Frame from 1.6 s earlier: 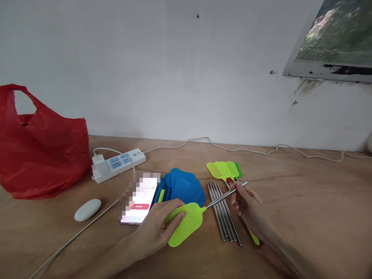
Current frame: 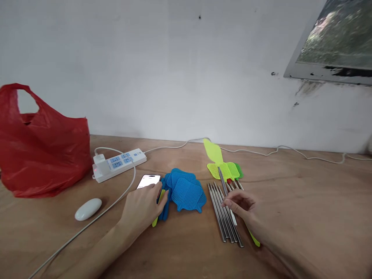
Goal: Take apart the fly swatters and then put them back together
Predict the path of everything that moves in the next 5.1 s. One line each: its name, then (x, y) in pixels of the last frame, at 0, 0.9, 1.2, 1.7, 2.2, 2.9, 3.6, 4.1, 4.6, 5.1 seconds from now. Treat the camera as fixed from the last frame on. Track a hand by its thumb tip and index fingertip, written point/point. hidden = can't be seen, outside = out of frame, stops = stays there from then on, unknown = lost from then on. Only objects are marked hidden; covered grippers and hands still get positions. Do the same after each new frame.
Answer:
lime green swatter head with metal rod: (214, 153) (254, 160) (247, 163) (260, 177) (260, 184) (245, 193) (245, 191) (248, 195) (246, 187) (245, 187)
lime green handle grip: (158, 209) (181, 208) (192, 220) (193, 226) (187, 221) (184, 218) (185, 216) (187, 218) (188, 216) (189, 221)
left hand: (165, 190)/(156, 197) (182, 209)/(178, 213) (195, 226)/(196, 223) (197, 233)/(193, 234) (194, 223)/(191, 227) (191, 217)/(193, 226) (193, 217)/(192, 225) (194, 219)/(193, 227) (192, 219)/(190, 226) (193, 224)/(191, 231)
right hand: (224, 202)/(226, 204) (234, 187)/(228, 195) (231, 190)/(225, 200) (229, 193)/(221, 204) (223, 198)/(222, 201) (219, 201)/(210, 203) (223, 200)/(219, 204) (223, 203)/(219, 206) (230, 192)/(225, 201) (230, 193)/(225, 202)

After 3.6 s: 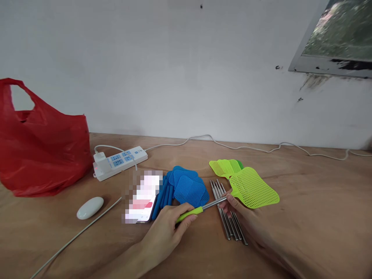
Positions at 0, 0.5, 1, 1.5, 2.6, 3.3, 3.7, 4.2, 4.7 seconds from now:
lime green swatter head with metal rod: (251, 188) (254, 193) (252, 184) (251, 184) (223, 166) (216, 170) (219, 170) (215, 171) (215, 171)
lime green handle grip: (189, 214) (192, 216) (193, 214) (194, 219) (260, 234) (259, 237) stops
left hand: (197, 215)/(196, 223) (198, 217)/(197, 225) (196, 217)/(194, 224) (197, 222)/(195, 229) (200, 235)/(192, 246) (198, 237)/(189, 248) (199, 235)/(191, 247) (197, 233)/(189, 245) (183, 210)/(189, 196)
right hand: (228, 198)/(223, 201) (228, 201)/(223, 204) (235, 189)/(229, 198) (235, 190)/(229, 199) (238, 194)/(232, 180) (233, 196)/(228, 190) (235, 196)/(230, 188) (233, 194)/(229, 190) (228, 202)/(231, 207)

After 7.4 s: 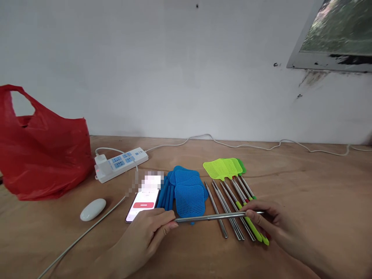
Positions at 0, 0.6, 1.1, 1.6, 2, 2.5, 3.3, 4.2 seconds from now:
telescopic metal rod: (212, 217) (215, 232) (219, 230) (214, 226) (218, 224) (213, 237) (211, 233) (217, 196)
left hand: (174, 219)/(163, 235) (182, 226)/(176, 242) (174, 228)/(167, 244) (171, 229)/(168, 238) (168, 224)/(164, 237) (188, 238)/(190, 247) (189, 238)/(183, 250) (188, 201)/(185, 200)
right hand: (246, 211)/(240, 215) (226, 235)/(217, 227) (233, 232)/(231, 239) (245, 228)/(258, 236) (257, 219)/(267, 232) (227, 239)/(228, 248) (234, 234)/(224, 233) (224, 202)/(223, 208)

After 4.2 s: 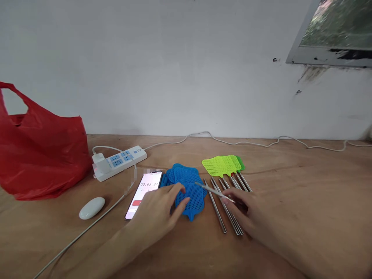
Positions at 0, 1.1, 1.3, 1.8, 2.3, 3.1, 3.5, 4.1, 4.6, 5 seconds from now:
telescopic metal rod: (216, 193) (220, 186) (219, 187) (217, 188) (216, 191) (216, 196) (216, 197) (216, 201) (217, 202) (217, 196)
blue mesh swatter head: (191, 199) (191, 199) (191, 200) (190, 198) (183, 186) (176, 177) (178, 179) (179, 182) (180, 184) (181, 172)
left hand: (187, 199)/(184, 198) (190, 211)/(187, 186) (192, 212)/(187, 185) (193, 211)/(187, 181) (179, 181)/(175, 182) (171, 176)/(168, 178) (173, 177)/(171, 179) (178, 181)/(173, 183) (178, 183)/(174, 182) (164, 169)/(170, 169)
right hand: (223, 199)/(223, 205) (219, 188)/(224, 195) (218, 191)/(224, 196) (217, 193)/(222, 199) (216, 195)/(222, 202) (216, 200)/(223, 207) (217, 200)/(224, 209) (213, 203)/(220, 212) (213, 204)/(221, 213) (215, 197)/(224, 209)

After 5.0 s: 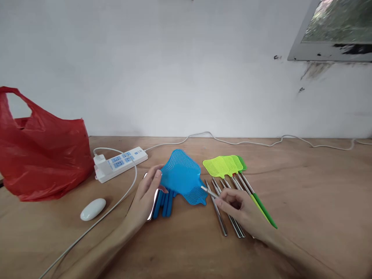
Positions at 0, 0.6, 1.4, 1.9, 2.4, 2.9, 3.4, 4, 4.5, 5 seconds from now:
telescopic metal rod: (217, 198) (229, 188) (225, 190) (227, 194) (226, 193) (223, 192) (221, 194) (217, 196) (217, 197) (221, 199)
blue mesh swatter head: (181, 173) (202, 149) (198, 152) (240, 151) (257, 157) (261, 155) (256, 164) (247, 167) (249, 167) (247, 161)
blue handle grip: (170, 205) (171, 203) (173, 201) (198, 211) (198, 216) (196, 217) (197, 215) (198, 215) (198, 216) (204, 222)
left hand: (163, 170)/(170, 170) (172, 194)/(167, 197) (173, 203)/(167, 212) (192, 218)/(192, 220) (193, 223)/(193, 223) (192, 224)/(192, 224) (194, 224)/(194, 222) (197, 222)/(198, 222) (198, 222)/(199, 226) (203, 234)/(192, 238)
right hand: (215, 199)/(225, 211) (227, 185)/(224, 196) (223, 187)/(220, 198) (228, 183)/(224, 181) (233, 180)/(229, 184) (232, 182)/(227, 185) (220, 192)/(217, 194) (226, 187)/(219, 192) (225, 187)/(218, 191) (225, 187)/(224, 197)

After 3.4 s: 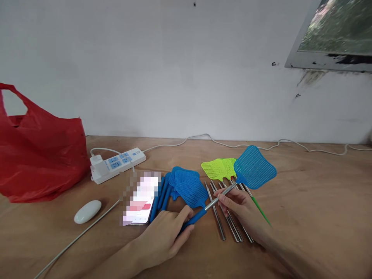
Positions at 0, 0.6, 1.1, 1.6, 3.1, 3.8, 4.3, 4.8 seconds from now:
telescopic metal rod: (219, 198) (215, 199) (215, 200) (219, 202) (227, 190) (227, 192) (221, 191) (221, 191)
blue mesh swatter head: (254, 167) (246, 171) (247, 170) (246, 165) (216, 165) (212, 169) (206, 171) (206, 171)
blue handle grip: (195, 219) (196, 218) (196, 220) (202, 225) (247, 235) (249, 235) (253, 244) (253, 244)
left hand: (191, 227)/(191, 226) (195, 225)/(196, 226) (196, 226)/(196, 229) (201, 238)/(190, 242) (197, 233)/(191, 243) (196, 233)/(192, 243) (188, 216)/(193, 214) (176, 200)/(179, 196)
right hand: (219, 195)/(215, 197) (224, 190)/(217, 195) (223, 190)/(216, 194) (223, 190)/(222, 200) (224, 188)/(222, 183) (225, 191)/(221, 189) (212, 216)/(221, 220) (216, 213)/(224, 223)

